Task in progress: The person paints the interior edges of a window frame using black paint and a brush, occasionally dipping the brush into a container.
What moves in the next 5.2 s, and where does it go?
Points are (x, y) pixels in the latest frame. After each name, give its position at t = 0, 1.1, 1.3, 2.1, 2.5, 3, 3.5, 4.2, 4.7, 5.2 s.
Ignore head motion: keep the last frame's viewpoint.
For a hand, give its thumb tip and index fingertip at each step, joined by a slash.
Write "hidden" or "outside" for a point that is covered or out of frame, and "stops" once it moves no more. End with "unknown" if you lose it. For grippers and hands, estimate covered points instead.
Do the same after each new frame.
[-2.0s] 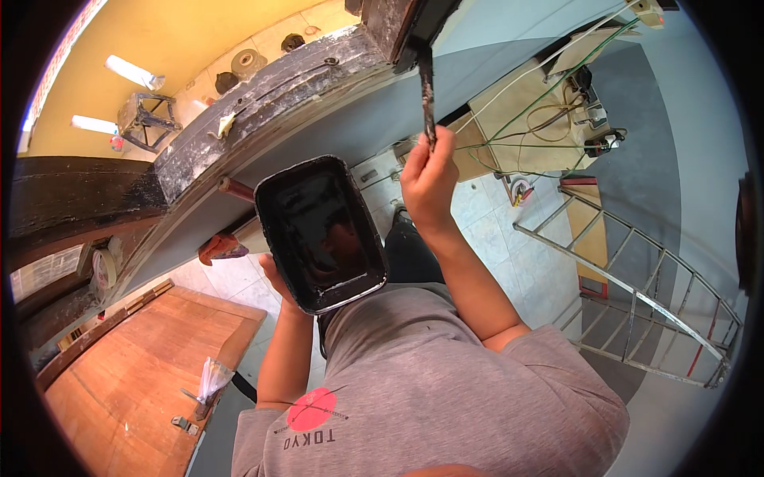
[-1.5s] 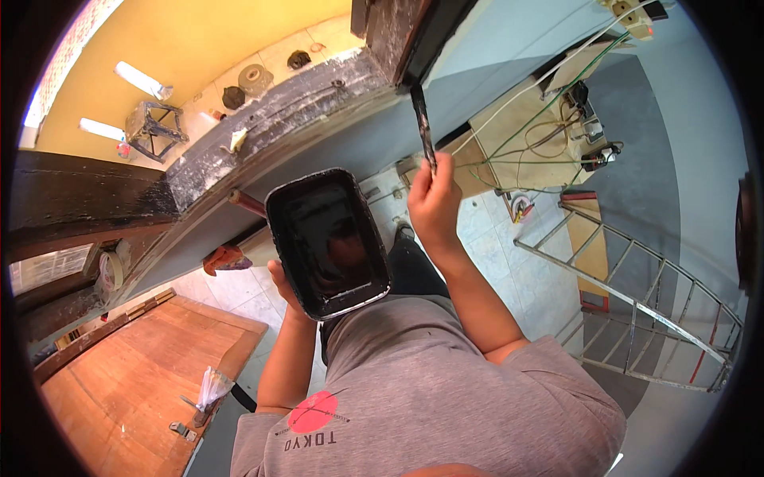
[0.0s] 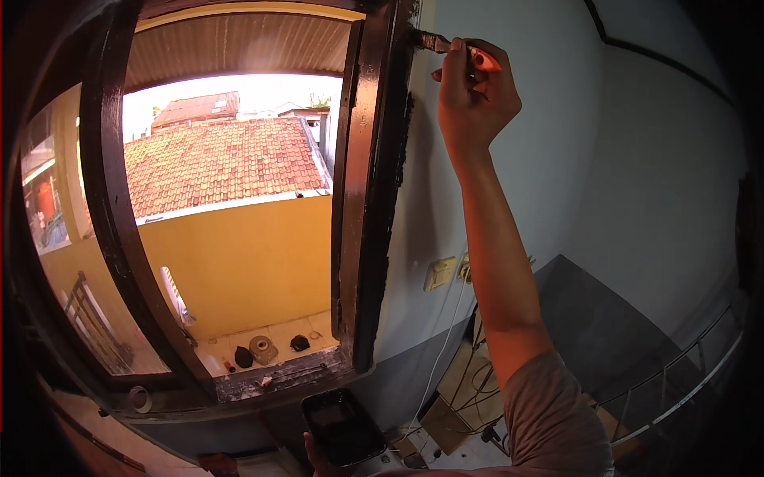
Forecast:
paintbrush with orange handle: (451, 48) (466, 61) (445, 76) (419, 114) (425, 125) (439, 118) (455, 99) (463, 109) (454, 96) (438, 118)
right hand: (451, 47)/(457, 50) (472, 55)/(465, 64) (454, 67)/(451, 76) (414, 109)/(422, 107) (419, 117)/(427, 122) (441, 107)/(444, 113) (460, 97)/(459, 101) (476, 107)/(468, 114) (456, 84)/(456, 96) (443, 110)/(447, 113)

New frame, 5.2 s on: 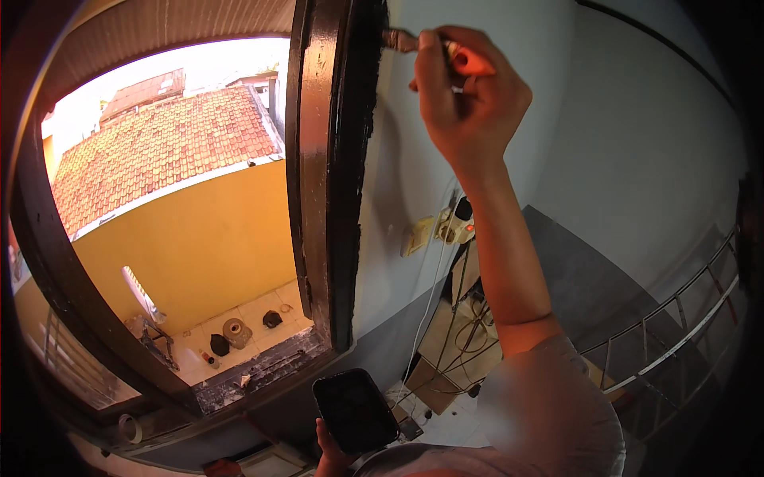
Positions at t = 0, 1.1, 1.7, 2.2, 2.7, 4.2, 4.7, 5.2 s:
paintbrush with orange handle: (425, 45) (438, 60) outside outside outside outside outside outside
right hand: (433, 35)/(437, 40) (436, 43)/(440, 44) outside outside outside outside outside outside

